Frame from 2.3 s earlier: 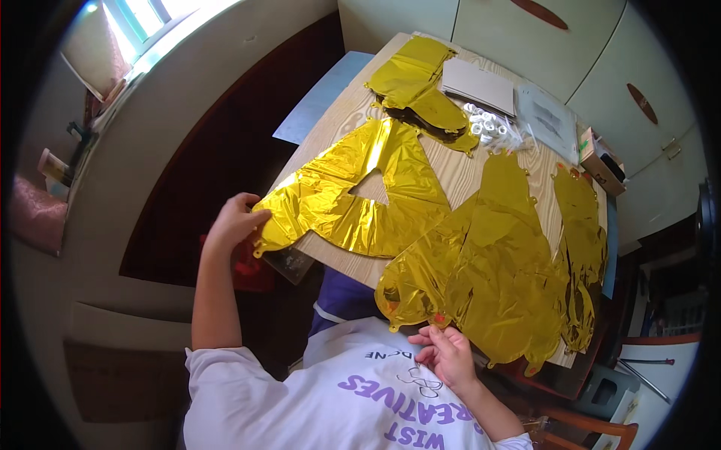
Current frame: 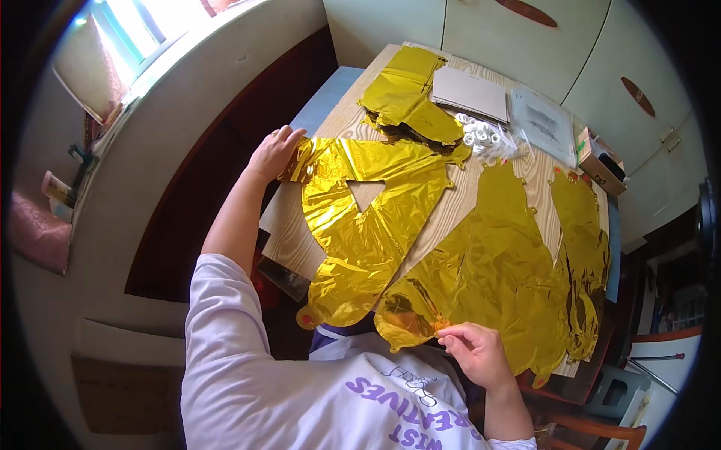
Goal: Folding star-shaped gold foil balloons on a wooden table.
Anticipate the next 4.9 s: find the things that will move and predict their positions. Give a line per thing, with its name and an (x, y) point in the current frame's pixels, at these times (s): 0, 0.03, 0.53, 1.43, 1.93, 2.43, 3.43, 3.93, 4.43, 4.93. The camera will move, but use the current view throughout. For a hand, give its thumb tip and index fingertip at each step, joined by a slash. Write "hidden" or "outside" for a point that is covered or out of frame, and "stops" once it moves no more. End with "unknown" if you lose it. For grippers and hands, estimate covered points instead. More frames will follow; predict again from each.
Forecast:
gold foil letter A balloon: (366, 216) (367, 216) (367, 213) (375, 204) stops
left hand: (292, 144)/(304, 130) (293, 144)/(305, 129) (308, 133)/(315, 123) (416, 293)/(437, 261) (420, 289)/(438, 260) (426, 317)/(440, 296) (427, 147)/(438, 130) (433, 135)/(434, 133) (423, 120)/(423, 110) (380, 130)/(386, 123)
right hand: (447, 337)/(442, 335) (446, 337)/(442, 334) (442, 337)/(440, 332) (493, 314)/(507, 286) (496, 311)/(509, 285) (508, 311)/(515, 288) (454, 154)/(455, 143) (454, 136)/(451, 136) (445, 130)/(444, 124) (450, 136)/(448, 135)

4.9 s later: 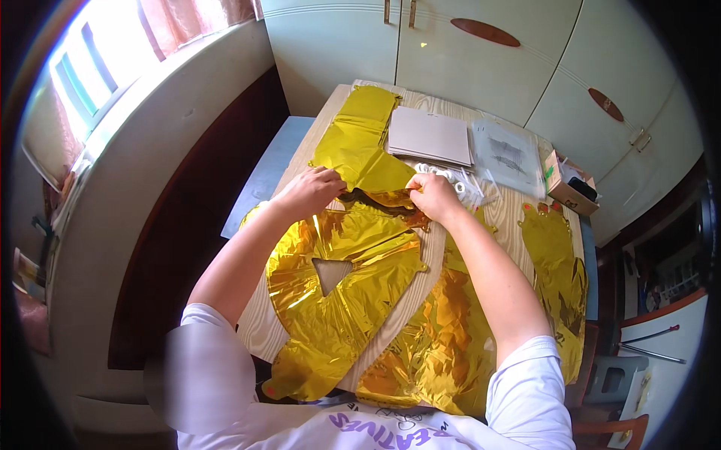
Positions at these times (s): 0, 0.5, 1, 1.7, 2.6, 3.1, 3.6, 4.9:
gold foil letter F balloon: (360, 152) (361, 144) (358, 142) (360, 144) (369, 231) (458, 342) (472, 336) (481, 330)
left hand: (336, 194)/(342, 186) (347, 182)/(338, 177) (346, 175)/(342, 167) (353, 175)/(356, 168) (296, 160)/(349, 182) (425, 283)/(414, 261) (429, 316)/(428, 297) (453, 273)/(458, 270)
right hand: (412, 191)/(409, 188) (408, 179)/(412, 182) (365, 200)/(373, 197) (361, 170)/(368, 172) (427, 277)/(419, 273) (471, 419)/(467, 412) (490, 403)/(486, 393) (486, 410)/(488, 402)

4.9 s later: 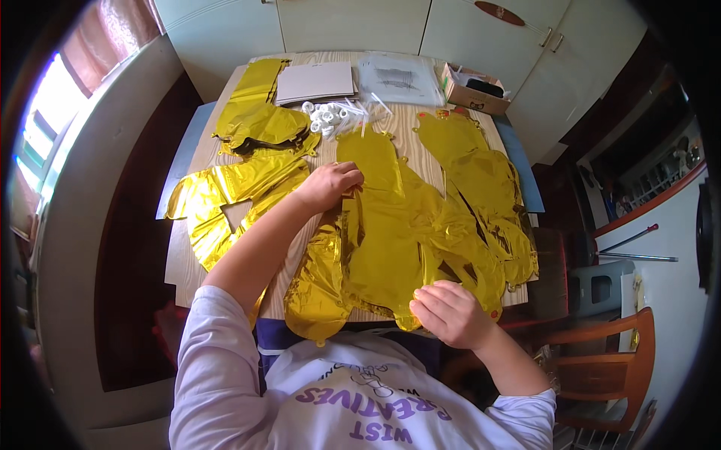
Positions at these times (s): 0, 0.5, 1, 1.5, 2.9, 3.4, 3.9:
left hand: (354, 188)/(357, 184) (334, 210)/(355, 198) (351, 277)/(363, 254) (347, 276)/(361, 253) (374, 284)/(392, 259) (357, 294)/(386, 250) (362, 296)/(387, 253)
right hand: (422, 314)/(418, 303) (415, 315)/(410, 303) (426, 322)/(421, 308) (454, 312)/(438, 321) (410, 311)/(416, 300) (423, 303)/(426, 291) (407, 302)/(411, 272)

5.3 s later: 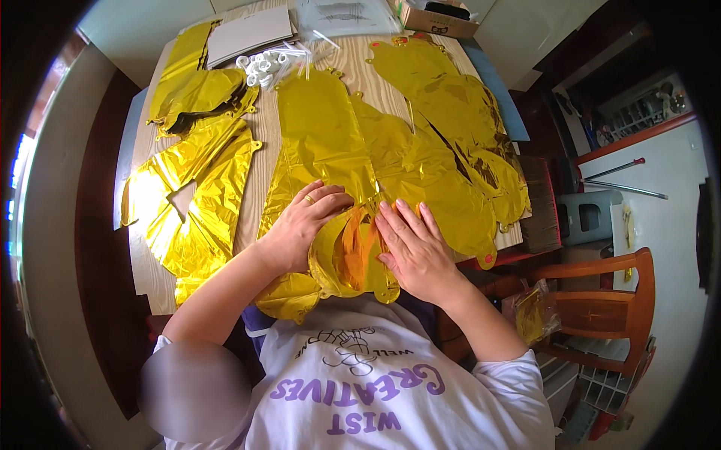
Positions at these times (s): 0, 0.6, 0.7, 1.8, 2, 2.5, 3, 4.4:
left hand: (328, 260)/(354, 210) (365, 231)/(386, 206) (363, 229)/(384, 203) (359, 227)/(380, 207) (359, 228)/(380, 205) (361, 222)/(382, 192) (316, 196)/(321, 165) (342, 192)/(345, 163)
right hand: (383, 259)/(380, 216) (381, 259)/(379, 216) (380, 260)/(378, 215) (403, 288)/(397, 273) (404, 286)/(397, 273) (402, 288)/(390, 267) (408, 222)/(399, 213) (374, 126)/(367, 116)

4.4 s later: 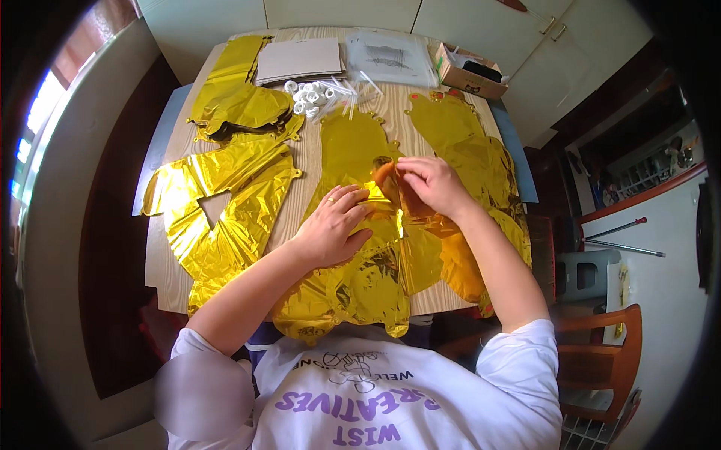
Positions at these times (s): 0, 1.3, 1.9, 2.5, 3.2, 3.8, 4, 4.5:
left hand: (367, 231)/(374, 206) (326, 221)/(329, 201) (374, 177)/(397, 148) (376, 181)/(394, 148) (374, 178)/(393, 147) (372, 180)/(393, 148) (373, 181)/(392, 148) (372, 174)/(392, 145)
right hand: (403, 175)/(399, 165) (391, 197)/(386, 172) (389, 201)/(382, 174) (391, 200)/(381, 174) (406, 210)/(393, 193) (411, 227)/(398, 210) (406, 210)/(396, 200) (395, 199)/(393, 181)

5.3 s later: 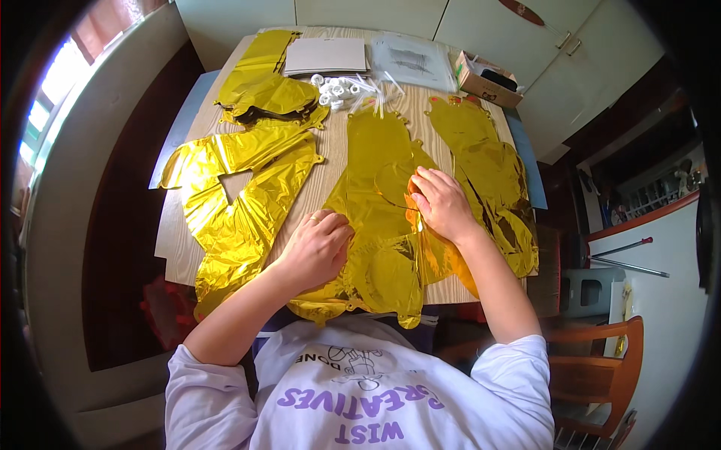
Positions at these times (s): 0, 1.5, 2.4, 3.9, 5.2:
gold foil letter F balloon: (381, 208) (383, 182) (390, 197) (390, 207) (390, 207)
left hand: (345, 242)/(350, 231) (365, 96)/(367, 94) (355, 223)/(361, 197) (345, 260)/(358, 215) (344, 253)/(349, 228)
right hand: (415, 196)/(416, 178) (418, 203)/(419, 183) (419, 195)/(418, 177) (438, 230)/(432, 207) (405, 302)/(409, 273)

